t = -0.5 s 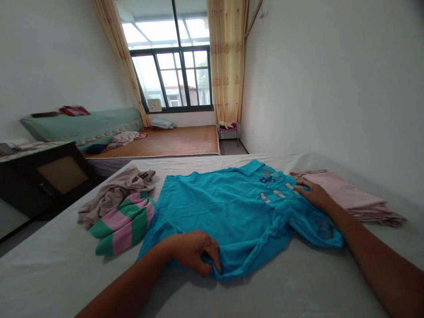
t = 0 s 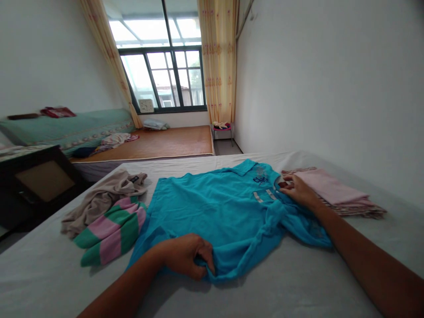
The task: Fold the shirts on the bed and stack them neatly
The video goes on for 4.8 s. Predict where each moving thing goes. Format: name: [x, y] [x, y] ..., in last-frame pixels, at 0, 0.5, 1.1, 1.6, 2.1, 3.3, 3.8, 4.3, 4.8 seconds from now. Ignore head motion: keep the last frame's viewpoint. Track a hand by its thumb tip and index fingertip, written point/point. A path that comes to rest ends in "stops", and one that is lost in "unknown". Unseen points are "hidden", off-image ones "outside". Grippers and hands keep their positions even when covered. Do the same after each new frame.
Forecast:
turquoise polo shirt: [219, 216] [218, 216] [218, 215] [218, 214] [227, 218] [223, 219] [222, 219] [216, 218] [215, 218]
green and pink striped garment: [111, 231] [111, 231] [111, 231] [111, 231] [93, 237] [65, 238] stops
left hand: [200, 278]/[216, 280] [200, 277]/[216, 279] [201, 276]/[217, 278] [202, 275]/[216, 278] [144, 224]/[155, 203] [164, 209]/[166, 199] [155, 208]/[166, 202] [152, 190]/[155, 189] [161, 174]/[164, 171]
right hand: [279, 189]/[281, 178] [280, 185]/[276, 186] [276, 190]/[272, 186] [293, 179]/[287, 175] [281, 199]/[278, 193] [270, 175]/[269, 170] [268, 175]/[266, 171] [263, 175]/[260, 170] [252, 162]/[252, 161]

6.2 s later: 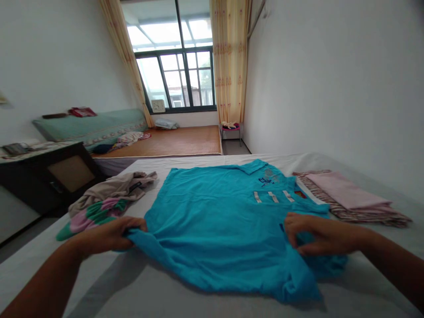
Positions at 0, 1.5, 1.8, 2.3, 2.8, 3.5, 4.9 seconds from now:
turquoise polo shirt: [225, 221] [229, 199] [226, 196] [227, 198] stops
left hand: [142, 237]/[149, 230] [176, 197]/[176, 192] [167, 195]/[167, 188] [171, 204]/[172, 195] [169, 207]/[170, 199] [158, 216]/[163, 212] [198, 205]/[204, 201]
right hand: [301, 251]/[295, 247] [288, 200]/[287, 192] [290, 191]/[284, 184] [291, 184]/[284, 176] [287, 194]/[282, 186] [289, 193]/[283, 186] [271, 196]/[266, 188]

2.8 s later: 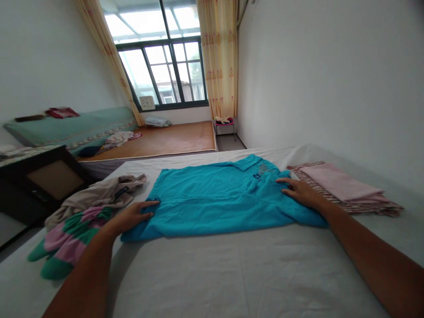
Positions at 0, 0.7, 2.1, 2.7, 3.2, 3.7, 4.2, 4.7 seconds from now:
left hand: [158, 214]/[160, 203] [146, 225]/[153, 218] [190, 208]/[196, 203] [197, 219]/[203, 205] [173, 204]/[174, 196] [199, 218]/[206, 206] stops
right hand: [282, 190]/[277, 182] [284, 188]/[279, 181] [266, 193]/[261, 185] [263, 199]/[256, 190] [268, 193]/[264, 186] [258, 207]/[249, 195] [258, 164]/[254, 161] [251, 163]/[249, 164]

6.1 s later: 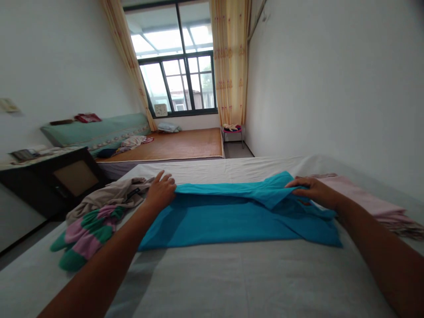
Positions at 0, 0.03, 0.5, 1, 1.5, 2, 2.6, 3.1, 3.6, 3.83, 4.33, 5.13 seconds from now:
turquoise polo shirt: [235, 212] [235, 212] [234, 213] [234, 212] [231, 212] [227, 211] [221, 211] [219, 211] [220, 211] [220, 211] [221, 211] [226, 214]
left hand: [173, 195]/[176, 193] [172, 198]/[174, 197] [182, 198]/[182, 195] [173, 198]/[171, 191] [165, 200]/[163, 192] [168, 194]/[169, 189] [248, 208]/[252, 203] [244, 203]/[241, 185] [240, 203]/[243, 190] [238, 200]/[244, 185] [246, 208]/[253, 198] [218, 201]/[217, 192]
right hand: [293, 194]/[284, 191] [294, 198]/[284, 195] [282, 185]/[278, 181] unknown

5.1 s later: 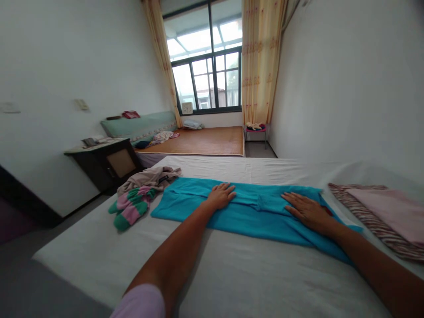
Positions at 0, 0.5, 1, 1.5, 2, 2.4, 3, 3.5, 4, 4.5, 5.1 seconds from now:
turquoise polo shirt: [242, 209] [242, 209] [243, 210] [255, 211] [267, 212] [267, 211] [263, 211] [263, 211] [260, 210] [236, 204] [260, 210]
left hand: [236, 195]/[236, 187] [178, 191]/[177, 188] [177, 190]/[172, 192] [208, 186]/[207, 185] [234, 193]/[232, 194] [239, 188]/[238, 184] [237, 202]/[240, 194] [219, 192]/[219, 185] [217, 191]/[215, 183] [193, 179]/[193, 169] [263, 184]/[267, 178]
right hand: [286, 210]/[281, 197] [288, 212]/[281, 198] [287, 211]/[281, 198] [287, 209]/[281, 197] [287, 208]/[282, 197] [287, 208]/[282, 197] [277, 211]/[269, 197] [268, 221]/[258, 205] [275, 213]/[266, 202] [299, 193]/[290, 192] [297, 197]/[288, 195]

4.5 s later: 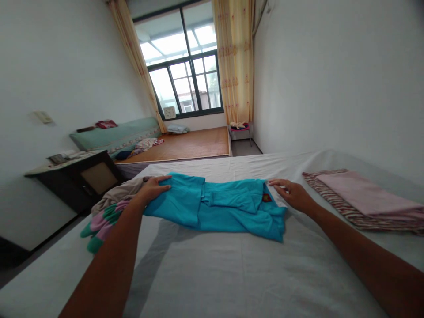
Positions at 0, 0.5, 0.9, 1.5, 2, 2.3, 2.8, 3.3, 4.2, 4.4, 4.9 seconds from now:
turquoise polo shirt: [219, 207] [243, 208] [246, 208] [248, 207] [244, 209] stops
left hand: [174, 187]/[173, 177] [242, 183]/[246, 176] unknown
right hand: [275, 187]/[268, 186] [274, 190]/[267, 190] [271, 187]/[264, 188] [265, 199]/[260, 192] [237, 195]/[235, 188] [248, 193]/[247, 185] [247, 192]/[247, 183] [251, 198]/[251, 187] [257, 200]/[254, 189] stops

